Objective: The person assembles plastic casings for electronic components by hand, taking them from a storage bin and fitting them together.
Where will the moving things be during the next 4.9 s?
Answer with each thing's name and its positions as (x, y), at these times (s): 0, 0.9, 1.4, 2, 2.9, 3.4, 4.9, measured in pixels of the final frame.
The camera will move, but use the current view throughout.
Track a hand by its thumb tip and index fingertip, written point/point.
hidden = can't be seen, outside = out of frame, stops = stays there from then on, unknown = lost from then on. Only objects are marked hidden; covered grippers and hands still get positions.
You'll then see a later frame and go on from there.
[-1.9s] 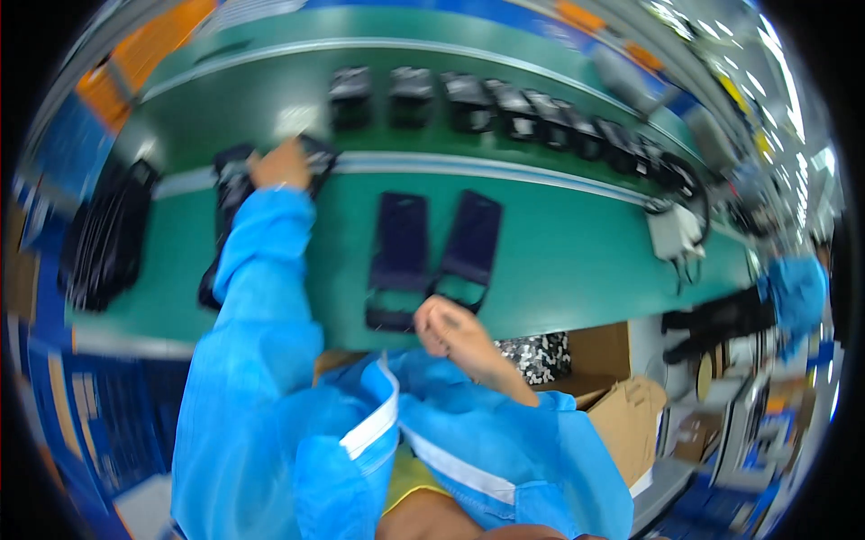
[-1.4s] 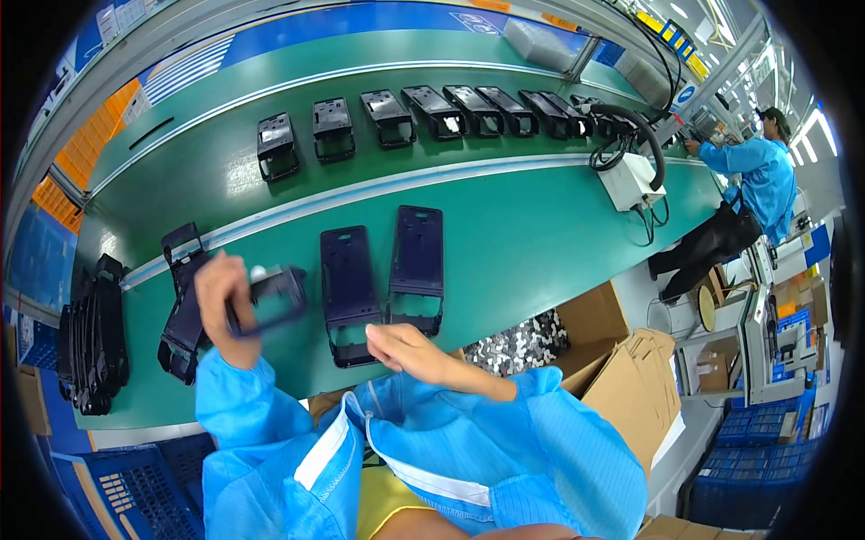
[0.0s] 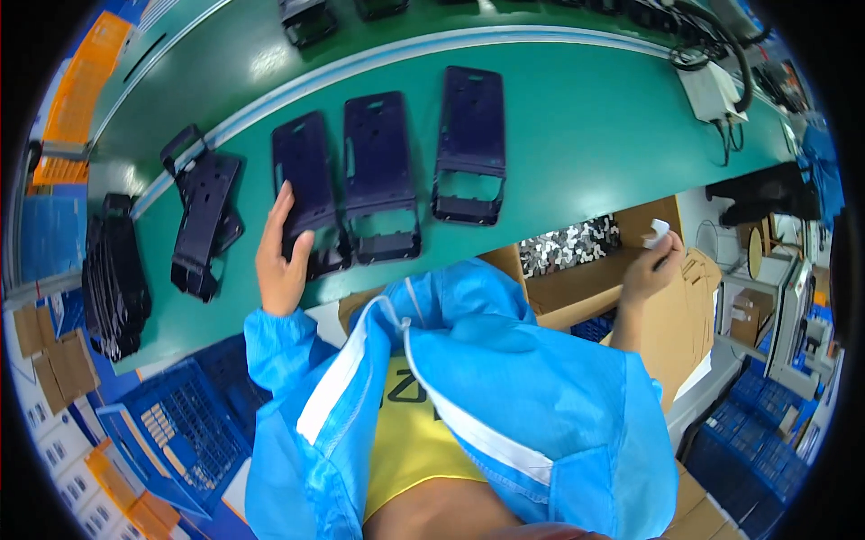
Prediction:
dark plastic casing: (308, 189) (307, 166) stops
dark plastic casing: (205, 223) (218, 218) (257, 184) (277, 202) stops
dark plastic casing: (193, 169) (193, 169) (193, 169) (211, 187) (243, 184) (140, 152) (208, 209)
left hand: (311, 230)/(287, 192) (250, 264)/(239, 271) (289, 243)/(278, 251) (231, 230)/(205, 230) (238, 216)/(212, 203) (183, 251)/(177, 247) (233, 246)/(208, 244)
right hand: (659, 234)/(658, 230) (230, 271)/(239, 245) (285, 239)/(297, 228) (648, 202)/(647, 206) (214, 182)/(222, 159) (134, 176)/(146, 150) (611, 183)/(631, 170)

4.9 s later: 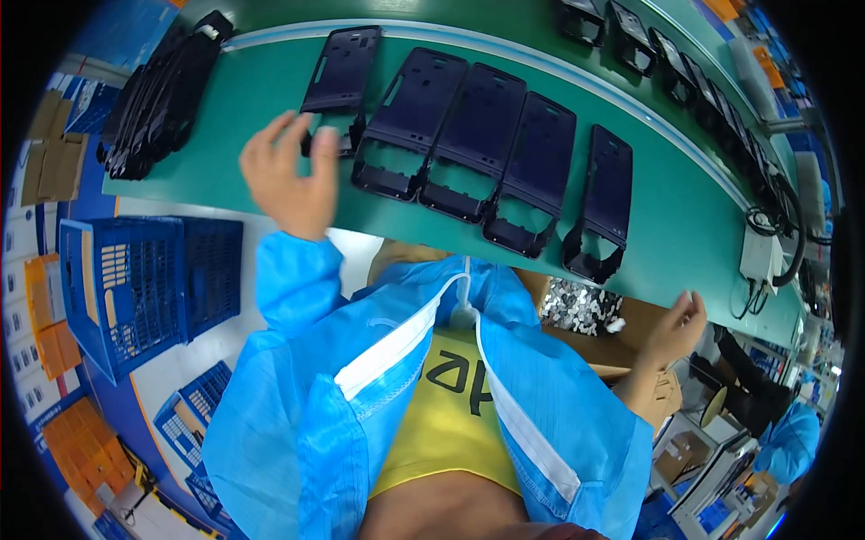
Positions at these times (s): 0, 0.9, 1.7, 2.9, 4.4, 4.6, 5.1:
dark plastic casing: (601, 200) outside (557, 3) stops
dark plastic casing: (534, 173) outside outside stops
dark plastic casing: (473, 139) (466, 127) outside outside stops
dark plastic casing: (408, 121) (406, 101) outside outside outside stops
dark plastic casing: (341, 84) (350, 72) outside outside outside stops
stack of dark plastic casings: (162, 101) (162, 101) (162, 101) (162, 101) (176, 102) (186, 95) (275, 82)
left hand: (340, 136)/(313, 117) (398, 156)/(369, 117) (349, 2)/outside outside (155, 93)/(141, 101) (167, 96)/(152, 96) (221, 74)/(201, 76)
right hand: (670, 290)/(687, 288) (534, 2)/outside (547, 240)/(550, 218) (556, 247)/(555, 232) (547, 223)/(549, 211) (547, 227)/(548, 212) (476, 181)/(474, 147)

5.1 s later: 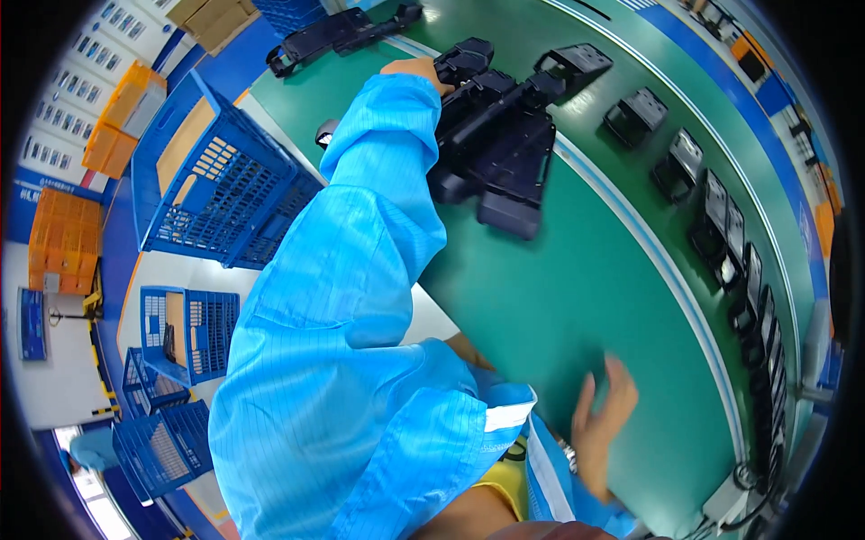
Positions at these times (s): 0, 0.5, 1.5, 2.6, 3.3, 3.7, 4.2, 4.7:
stack of dark plastic casings: (487, 142) (540, 207) (491, 190) stops
dark plastic casing: hidden (609, 276) (628, 385) (661, 419) (672, 418) stops
dark plastic casing: hidden (565, 235) (609, 344) (644, 350) (673, 412) (661, 395) stops
left hand: (446, 89)/(423, 70) (526, 147)/(506, 106) (559, 327)/(585, 308) (600, 344)/(613, 325) (597, 451)/(624, 441) (608, 436)/(612, 429) (605, 443)/(615, 439) (602, 435)/(616, 435)
right hand: (590, 377)/(609, 355) (613, 293)/(613, 281) (605, 397)/(611, 390) (652, 425)/(647, 426) (655, 423)/(654, 426) (688, 437)/(685, 434) (651, 403)/(659, 410) (622, 403)/(626, 393)

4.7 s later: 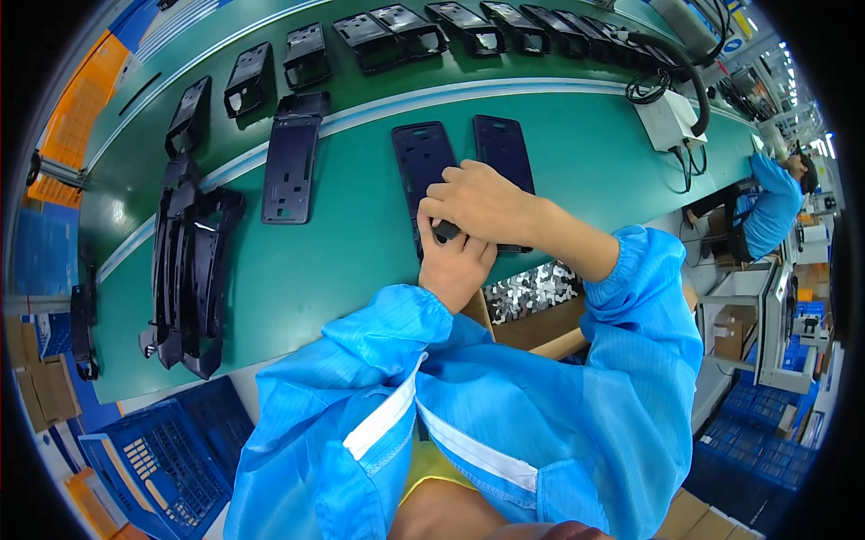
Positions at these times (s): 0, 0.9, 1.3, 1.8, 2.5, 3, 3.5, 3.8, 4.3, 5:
stack of dark plastic casings: (189, 270) (189, 270) (189, 270) (189, 270) (189, 270) (192, 282) (172, 272) (159, 276) hidden hidden
dark plastic casing: (427, 175) (395, 201) stops
dark plastic casing: (293, 159) (293, 159) (324, 175) (318, 247) (327, 213) (327, 222) stops
dark plastic casing: hidden hidden hidden hidden hidden (209, 254) (231, 243) (244, 284) (258, 245) (276, 246)
dark plastic casing: hidden hidden hidden hidden hidden hidden hidden (164, 286) (185, 295) (220, 277)
left hand: (482, 252)/(489, 236) (485, 213)/(469, 187) (334, 210)/(317, 161) (306, 243)/(345, 193) (390, 273)/(385, 252) (241, 309)/(205, 289) (204, 306)/(178, 288) (176, 291)/(166, 292) (137, 300)/(154, 284) (180, 250)/(196, 242)
right hand: (445, 220)/(437, 211) (630, 268)/(639, 263) (400, 166)/(387, 148) (352, 236)/(354, 231) (615, 238)/(619, 231) (260, 222)/(232, 201) (282, 268)/(304, 243) (268, 273)/(273, 263) (287, 240)/(281, 241) (246, 320)/(247, 305)

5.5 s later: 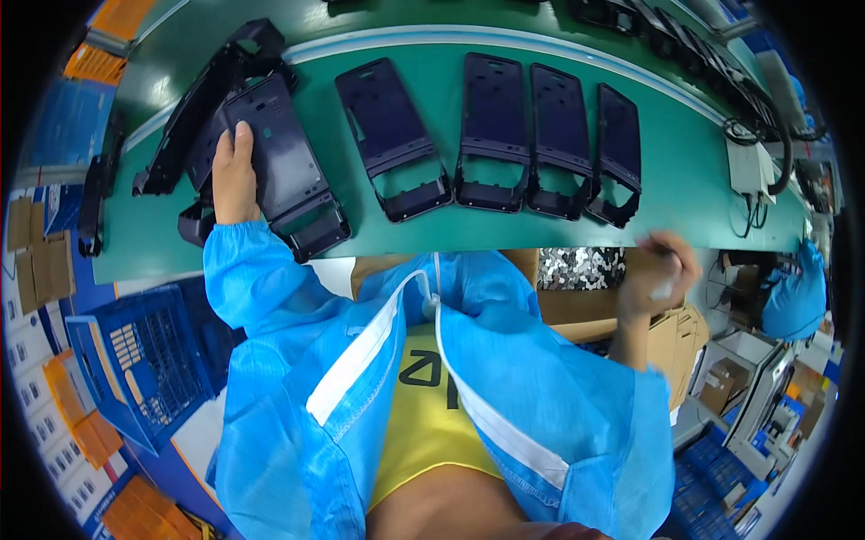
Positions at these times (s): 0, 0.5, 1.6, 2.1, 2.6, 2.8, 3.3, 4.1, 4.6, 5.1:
dark plastic casing: (616, 153) (616, 153) (605, 135) (608, 47) outside outside outside outside outside outside
dark plastic casing: (558, 140) (558, 140) (553, 133) (580, 52) outside (261, 0) outside stops
dark plastic casing: (492, 131) (492, 131) (492, 131) (492, 131) (492, 131) (492, 131) (492, 131) (507, 128) (518, 133) outside
dark plastic casing: (392, 138) (392, 138) (429, 118) (421, 99) (432, 131) (431, 127) (427, 103) (201, 6) (220, 11) (220, 23)
dark plastic casing: (284, 162) (316, 163) (347, 149) (331, 135) (342, 132) (340, 134) (327, 138) (26, 225) (159, 56) (162, 60)
left hand: (236, 124)/(241, 125) (276, 107)/(275, 107) (467, 227)/(473, 187) (455, 199)/(458, 164) (479, 208)/(467, 179) (474, 201)/(462, 179) (452, 197)/(451, 168) (205, 117)/(199, 98) (207, 48)/(211, 41) (187, 87)/(207, 59)
right hand: (673, 266)/(661, 242) (663, 267)/(682, 266) (580, 175)/(587, 147) (630, 109)/(624, 78) outside (296, 8)/outside (349, 13)/outside (515, 204)/(510, 182) (528, 222)/(517, 208) (347, 20)/(329, 9)

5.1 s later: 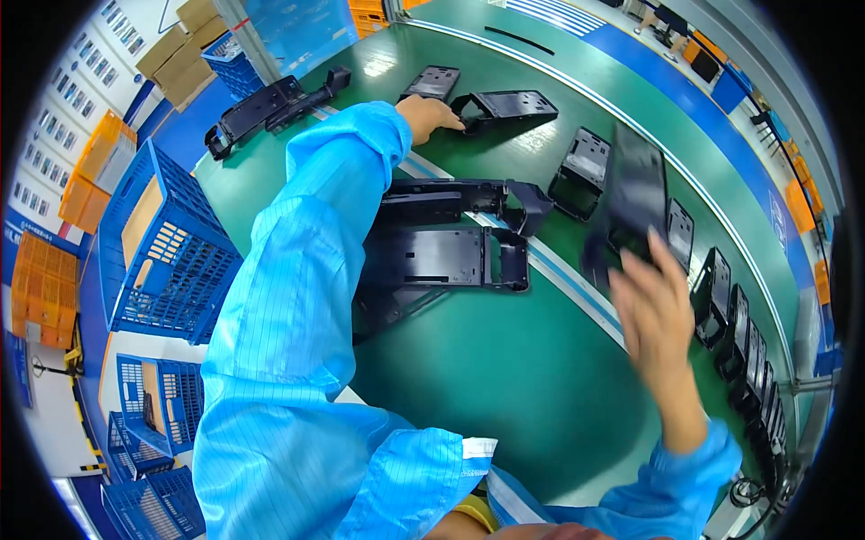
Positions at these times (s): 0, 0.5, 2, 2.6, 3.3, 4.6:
dark plastic casing: (630, 202) (552, 140) (570, 157) stops
dark plastic casing: (443, 258) (443, 258) (443, 258) (527, 335) (609, 457) (604, 454)
dark plastic casing: (453, 201) (453, 201) (453, 201) (433, 206) (448, 255) (448, 255)
dark plastic casing: (392, 308) (392, 308) (392, 308) (392, 308) (392, 308) (543, 378)
left hand: (429, 130)/(466, 127) (465, 149)/(469, 143) (430, 178)/(426, 154) (398, 217)/(395, 194) (577, 477)/(622, 442) (574, 381)/(592, 331)
right hand: (617, 296)/(619, 279) (541, 181)/(544, 177) (584, 428)/(592, 410) (560, 389)/(574, 379) (598, 477)/(602, 475) outside

